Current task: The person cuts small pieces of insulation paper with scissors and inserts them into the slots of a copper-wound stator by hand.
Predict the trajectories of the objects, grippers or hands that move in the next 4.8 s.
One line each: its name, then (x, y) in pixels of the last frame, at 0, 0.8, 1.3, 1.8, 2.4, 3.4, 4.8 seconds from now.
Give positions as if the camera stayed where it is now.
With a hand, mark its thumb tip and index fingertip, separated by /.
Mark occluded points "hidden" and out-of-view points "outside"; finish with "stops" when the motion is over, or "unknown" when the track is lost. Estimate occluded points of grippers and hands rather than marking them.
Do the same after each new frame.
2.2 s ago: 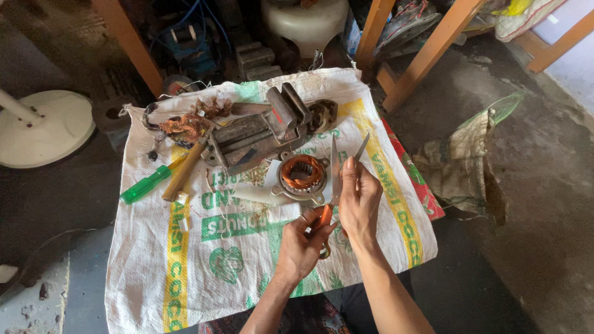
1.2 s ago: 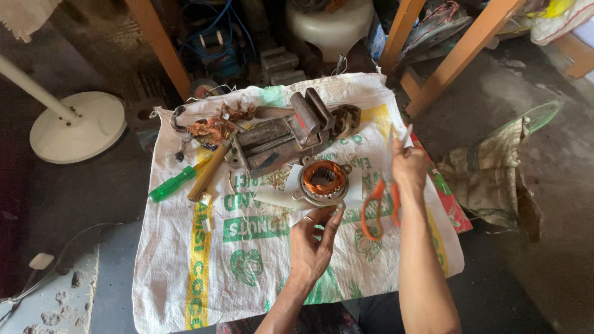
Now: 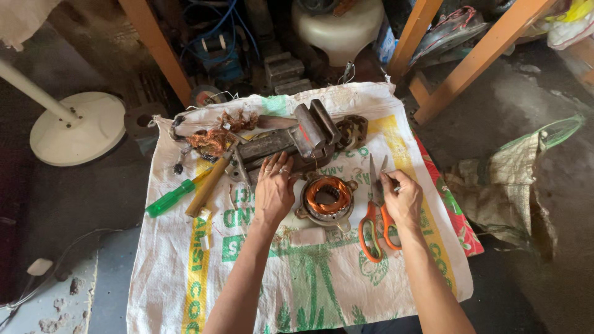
small white insulation paper piece: (394, 186) (396, 188) (394, 188) hidden hidden (336, 231) (334, 237)
left hand: (295, 176)/(291, 156) (296, 171)/(294, 157) (276, 216)/(274, 200) (295, 221)/(294, 219) (292, 222)/(289, 225) (329, 236)/(332, 240) (333, 238)/(333, 233)
right hand: (383, 175)/(385, 177) (384, 176)/(388, 180) (381, 178)/(384, 182) (340, 203)/(343, 192) (327, 222)/(334, 203) (343, 237)/(340, 231) (335, 244)/(334, 241)

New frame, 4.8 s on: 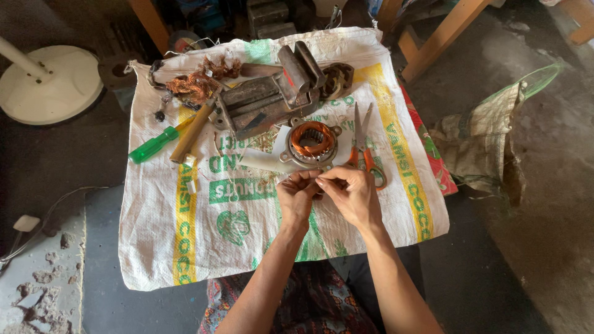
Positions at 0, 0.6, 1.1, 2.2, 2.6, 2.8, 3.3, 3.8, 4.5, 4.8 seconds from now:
left hand: (319, 179)/(318, 174) (315, 180)/(316, 173) (312, 184)/(317, 174) (286, 158)/(285, 157) (282, 158)/(288, 169) (281, 158)/(286, 167) (270, 131)/(280, 155) (272, 154)/(292, 159) (316, 137)/(290, 142) (309, 139)/(287, 140)
right hand: (320, 182)/(319, 179) (327, 180)/(326, 178) (317, 185)/(316, 180) (391, 144)/(350, 144) (382, 146)/(348, 139) (378, 142)/(348, 140) (368, 144)/(345, 150) (372, 116)/(346, 125) (371, 130)/(352, 124) (367, 132)/(351, 128)

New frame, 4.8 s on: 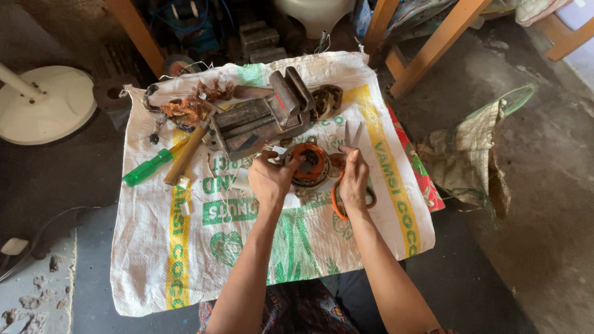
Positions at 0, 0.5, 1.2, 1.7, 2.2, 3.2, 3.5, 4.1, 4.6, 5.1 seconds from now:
left hand: (299, 158)/(278, 159) (297, 159)/(252, 147) (298, 159)/(260, 145) stops
right hand: (354, 151)/(339, 147) (345, 159)/(335, 143) (340, 161)/(316, 144) (347, 158)/(321, 140) (313, 151)/(304, 139) (300, 152)/(292, 147) (302, 151)/(296, 151) (301, 154)/(297, 147) (303, 152)/(301, 150) (308, 153)/(305, 144)

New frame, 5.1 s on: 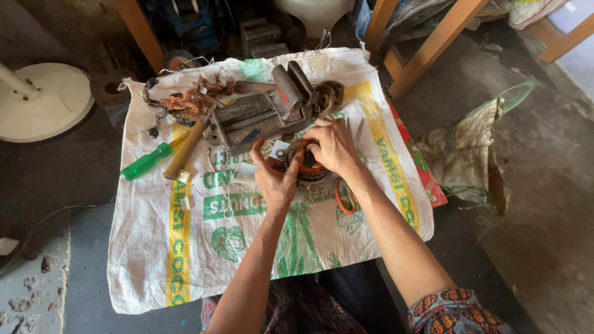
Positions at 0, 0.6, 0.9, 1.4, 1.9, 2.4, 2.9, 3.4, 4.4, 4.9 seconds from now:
right hand: (311, 147)/(308, 138) (311, 145)/(308, 135) (333, 135)/(336, 126) (317, 146)/(328, 147) (319, 144)/(326, 145) (315, 147)/(321, 135) (316, 147)/(320, 140) (313, 147)/(309, 134) (319, 187)/(314, 157) (318, 179)/(317, 167)

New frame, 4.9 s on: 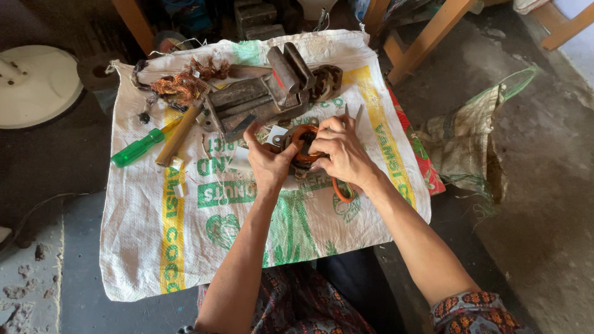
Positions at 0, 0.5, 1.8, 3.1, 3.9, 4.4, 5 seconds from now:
left hand: (294, 145)/(258, 124) (292, 144)/(254, 125) (300, 135)/(253, 118) (287, 112)/(284, 109) (277, 124)/(269, 139) (268, 111)/(284, 116) (269, 109)/(285, 115)
right hand: (314, 167)/(313, 153) (313, 165)/(314, 154) (317, 166)/(319, 151) (326, 137)/(323, 135) (315, 147)/(322, 137) (314, 151)/(319, 135) (312, 152)/(315, 127)

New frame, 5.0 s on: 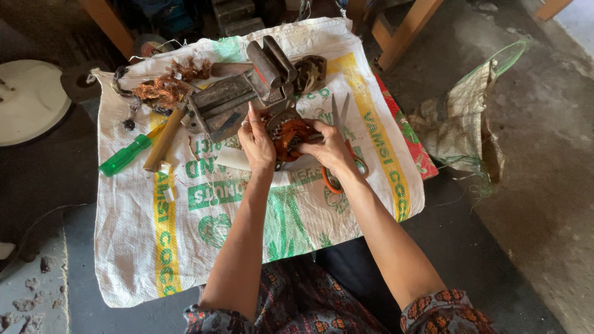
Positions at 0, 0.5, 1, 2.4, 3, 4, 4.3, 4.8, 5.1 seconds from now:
copper-wound stator: (291, 138) (286, 138) (286, 140) (287, 138) (286, 139) (283, 139) (284, 140) (292, 152) (287, 147)
left hand: (250, 108)/(268, 113) (251, 108)/(266, 114) (251, 109)/(267, 113) (252, 107)/(269, 113) (251, 107)/(270, 115) (252, 105)/(270, 112) (252, 104)/(269, 123) (252, 104)/(266, 113) (224, 126)/(245, 130)
right hand: (298, 148)/(300, 122) (306, 159)/(296, 150) (305, 154)/(299, 153) (303, 153)/(296, 154) (304, 152)/(300, 152) (294, 130)/(287, 122) (293, 130)/(287, 124) (299, 140)/(300, 131) (297, 136)/(300, 126)

